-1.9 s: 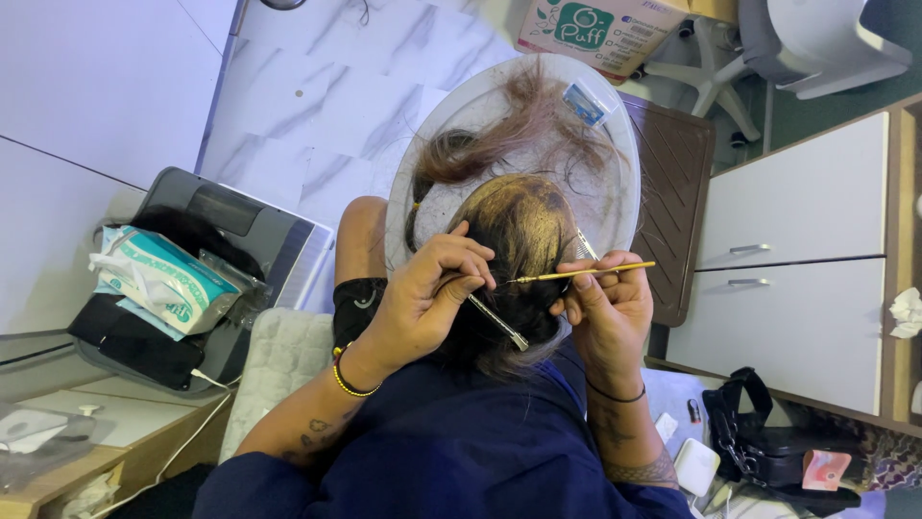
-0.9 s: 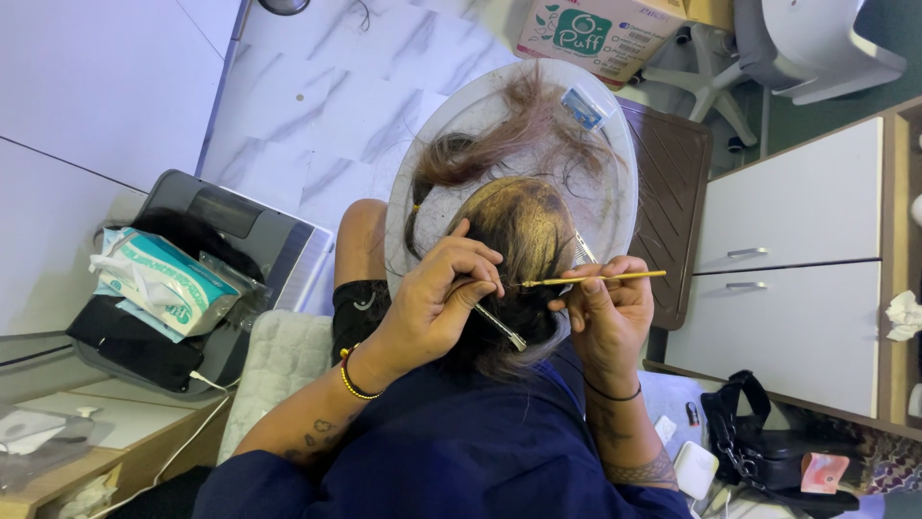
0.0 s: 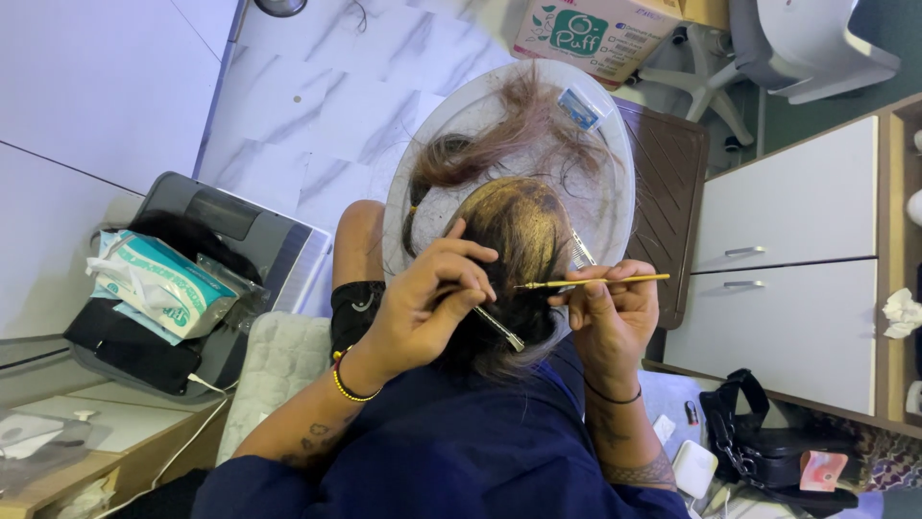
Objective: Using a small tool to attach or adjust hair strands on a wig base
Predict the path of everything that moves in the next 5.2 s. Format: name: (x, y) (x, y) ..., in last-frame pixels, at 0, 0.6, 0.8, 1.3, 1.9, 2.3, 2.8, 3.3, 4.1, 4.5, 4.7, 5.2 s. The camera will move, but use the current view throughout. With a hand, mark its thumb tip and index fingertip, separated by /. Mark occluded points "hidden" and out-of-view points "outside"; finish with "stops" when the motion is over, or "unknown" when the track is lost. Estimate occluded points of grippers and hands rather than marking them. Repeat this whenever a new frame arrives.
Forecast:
yellow-handled ventilating needle: (596, 281) (593, 281) (593, 280) (590, 275) (577, 268) (577, 269) (577, 267) (582, 263) (591, 268) (608, 220) (625, 215) (592, 284)
thin bunch of dark hair strands: (461, 290) hidden hidden hidden hidden (460, 297) (465, 279) (475, 272) (473, 276) hidden hidden hidden
left hand: (485, 292)/(480, 294) (493, 327)/(490, 325) (494, 326)/(490, 324) (497, 326)/(491, 323) (498, 325)/(493, 323) (489, 303)/(482, 299) (482, 281)/(482, 284) (491, 271)/(487, 274) (492, 278)/(487, 279) (488, 326)/(484, 327) (511, 337)/(501, 335) (509, 331)/(501, 332)
right hand: (596, 280)/(620, 273) (591, 282)/(615, 276) (589, 281)/(614, 277) (590, 278)/(613, 272) (580, 269)/(597, 260) (580, 269)/(598, 261) (582, 266)/(597, 259) (587, 263)/(605, 255) (593, 267)/(612, 262) (609, 218)/(626, 218) (633, 215)/(641, 219) (593, 287)/(618, 279)

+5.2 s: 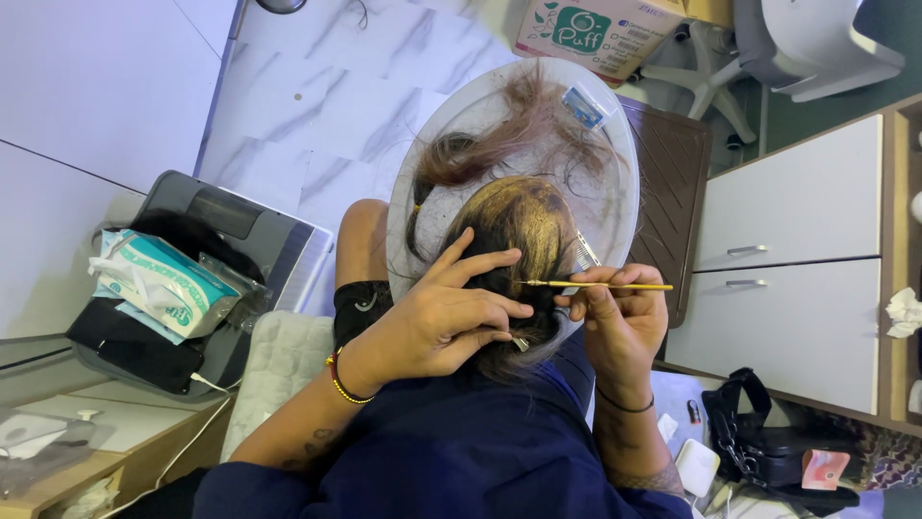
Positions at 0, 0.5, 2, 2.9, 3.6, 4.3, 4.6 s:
yellow-handled ventilating needle: (598, 284) (594, 276) (588, 273) (586, 284) (597, 262) (637, 245) (597, 282)
left hand: (517, 333)/(508, 333) (518, 335)/(509, 336) (499, 281)/(494, 283) (497, 282)/(495, 288) (498, 285)/(493, 286) (522, 335)/(514, 335) (521, 334)/(512, 333)
right hand: (599, 288)/(624, 279) (598, 279)/(616, 272) (595, 273)/(616, 266) (586, 285)/(611, 278) (605, 257)/(622, 256) (647, 241)/(649, 243) (604, 284)/(622, 274)

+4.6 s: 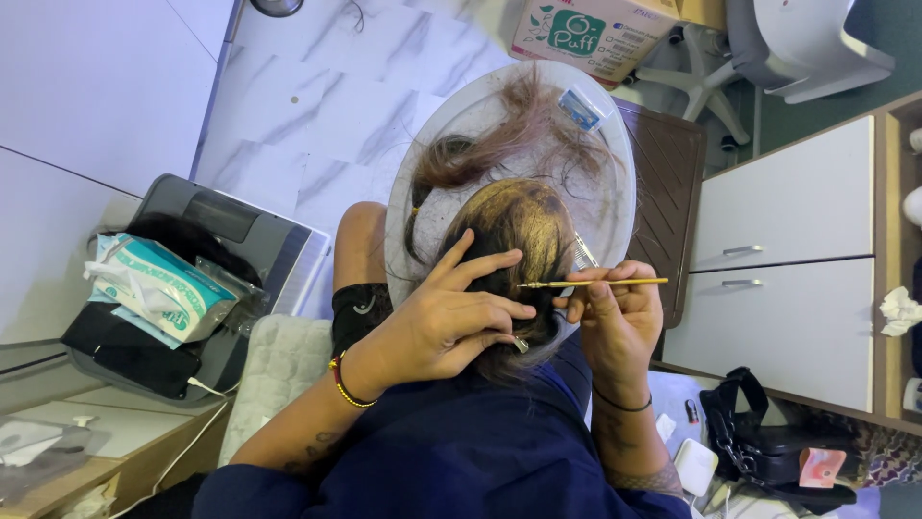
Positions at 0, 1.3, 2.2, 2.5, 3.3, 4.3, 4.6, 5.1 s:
yellow-handled ventilating needle: (595, 283) (581, 276) (586, 283) (596, 289) (630, 304) (610, 335) (606, 333) (673, 341)
thin bunch of dark hair strands: hidden (471, 277) (478, 282) (478, 279) (564, 309) (581, 332) (575, 322) (580, 306)
left hand: (520, 336)/(512, 334) (492, 280)/(487, 274) (495, 283)/(492, 285) (496, 281)/(492, 283) (557, 312)/(553, 303) (571, 336)/(572, 336) (561, 320)/(563, 333) (571, 319)/(569, 321)
right hand: (602, 285)/(620, 275) (582, 277)/(598, 268) (584, 284)/(607, 277) (600, 281)/(615, 279) (594, 321)/(598, 301) (595, 337)/(600, 336) (596, 341)/(590, 337) (630, 347)/(634, 306)

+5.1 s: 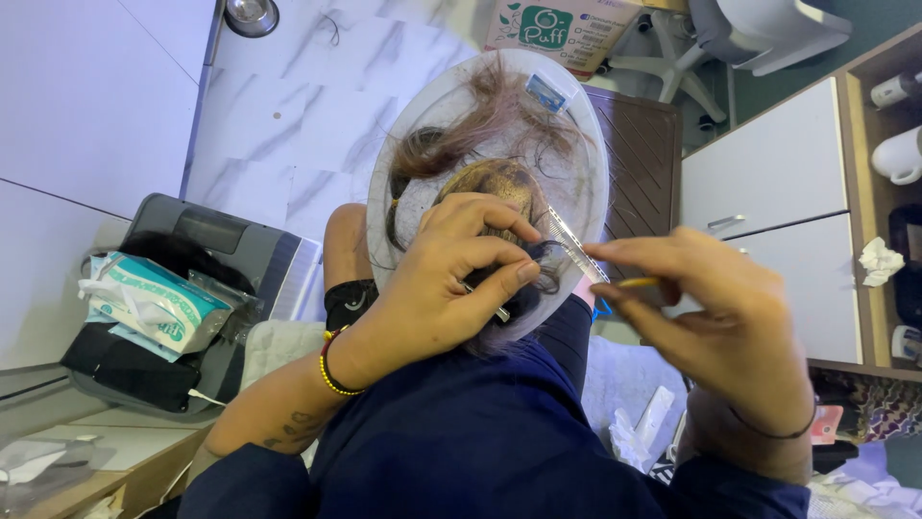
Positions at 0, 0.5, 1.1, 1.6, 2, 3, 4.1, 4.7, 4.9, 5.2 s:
yellow-handled ventilating needle: (631, 283) (575, 283) (549, 325) (548, 319) (562, 291) (579, 256) (579, 248) (603, 261) (613, 266) (625, 272)
small metal comb: (573, 244) (573, 244) (573, 244) (573, 244) (573, 244) (573, 244) (573, 244) (573, 244) (556, 190) (564, 232)
thin bunch of dark hair strands: (540, 258) (530, 263) (516, 269) (510, 274) (518, 253) hidden hidden hidden hidden hidden
left hand: (532, 270)/(533, 274) (529, 277)/(530, 281) (536, 291)/(557, 290) (506, 285)/(513, 286) (498, 256)/(500, 251) (488, 301)/(486, 303) (486, 301)/(484, 303) (492, 299)/(491, 300) stops
right hand: (594, 294)/(591, 252) (551, 289)/(543, 242) (538, 282)/(522, 235) (531, 277)/(520, 248) (546, 247)/(540, 211) (578, 255)/(578, 251) (572, 254)/(581, 246) (564, 228)/(576, 213) (577, 224)/(581, 210) (610, 252)/(601, 242)

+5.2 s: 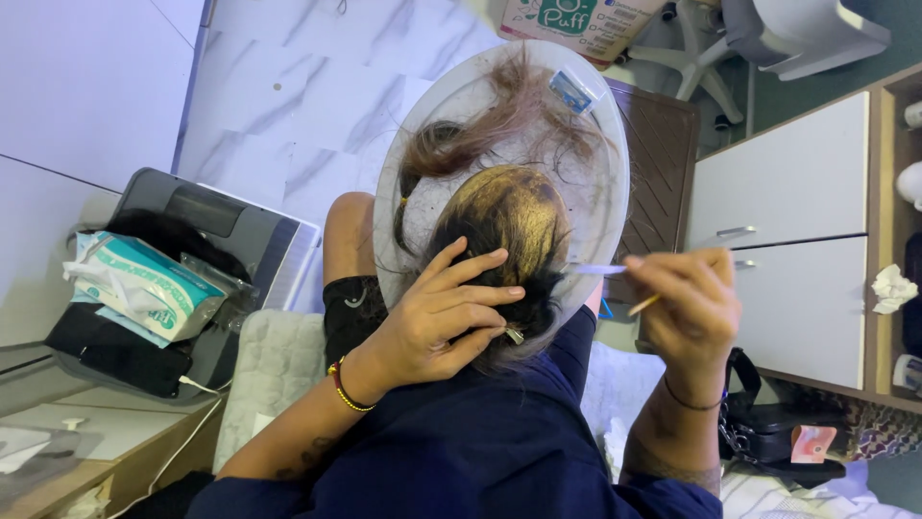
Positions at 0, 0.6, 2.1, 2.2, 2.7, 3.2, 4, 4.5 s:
yellow-handled ventilating needle: (647, 301) (609, 329) hidden hidden hidden (726, 268) (613, 286) (603, 283)
small metal comb: (596, 270) (541, 290) (603, 236) (585, 226) (585, 263) (580, 252) stops
left hand: (507, 326)/(506, 326) (504, 327)/(502, 327) (501, 350)/(495, 346) (496, 350)/(503, 343) (546, 369)/(538, 351) (552, 371)/(554, 362) (505, 333)/(506, 330) (505, 331)/(502, 329)
right hand: (632, 278)/(624, 268) (610, 289)/(589, 290) (624, 269)/(622, 257) (598, 258)/(598, 240) (588, 248)/(591, 236) (730, 259)/(701, 255) (597, 285)/(595, 285) (581, 284)/(597, 280)

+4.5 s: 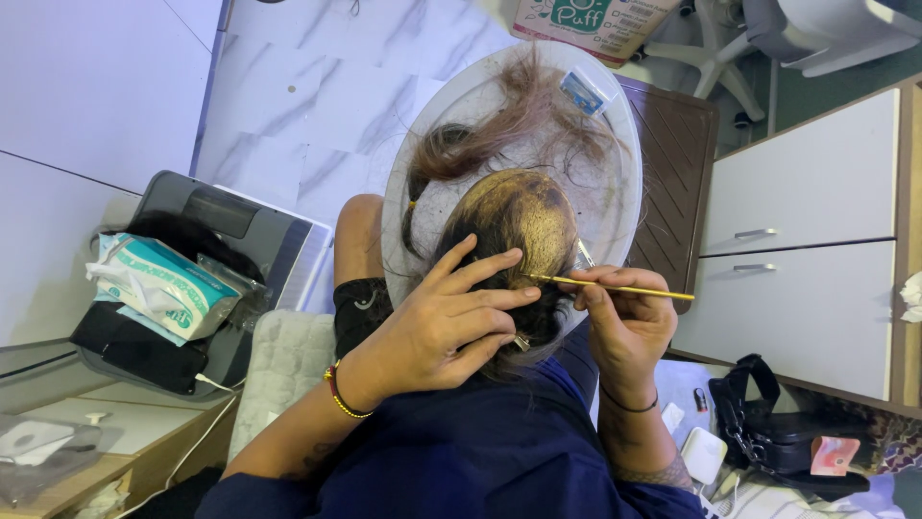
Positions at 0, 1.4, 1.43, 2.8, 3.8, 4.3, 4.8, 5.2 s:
yellow-handled ventilating needle: (612, 287) (592, 266) (592, 266) (606, 269) (614, 253) (627, 200) (608, 280) (607, 282)
left hand: (511, 335)/(508, 333) (496, 282)/(494, 279) (494, 281)/(493, 279) (501, 280)/(499, 282) (509, 292)/(502, 292) (531, 329)/(522, 327) (537, 338)/(525, 337) (534, 336)/(523, 339)
right hand: (590, 287)/(607, 284) (583, 269)/(597, 258) (582, 270)/(596, 259) (600, 270)/(617, 263) (610, 251)/(627, 248) (626, 199)/(637, 201) (606, 284)/(626, 272) (599, 285)/(623, 277)

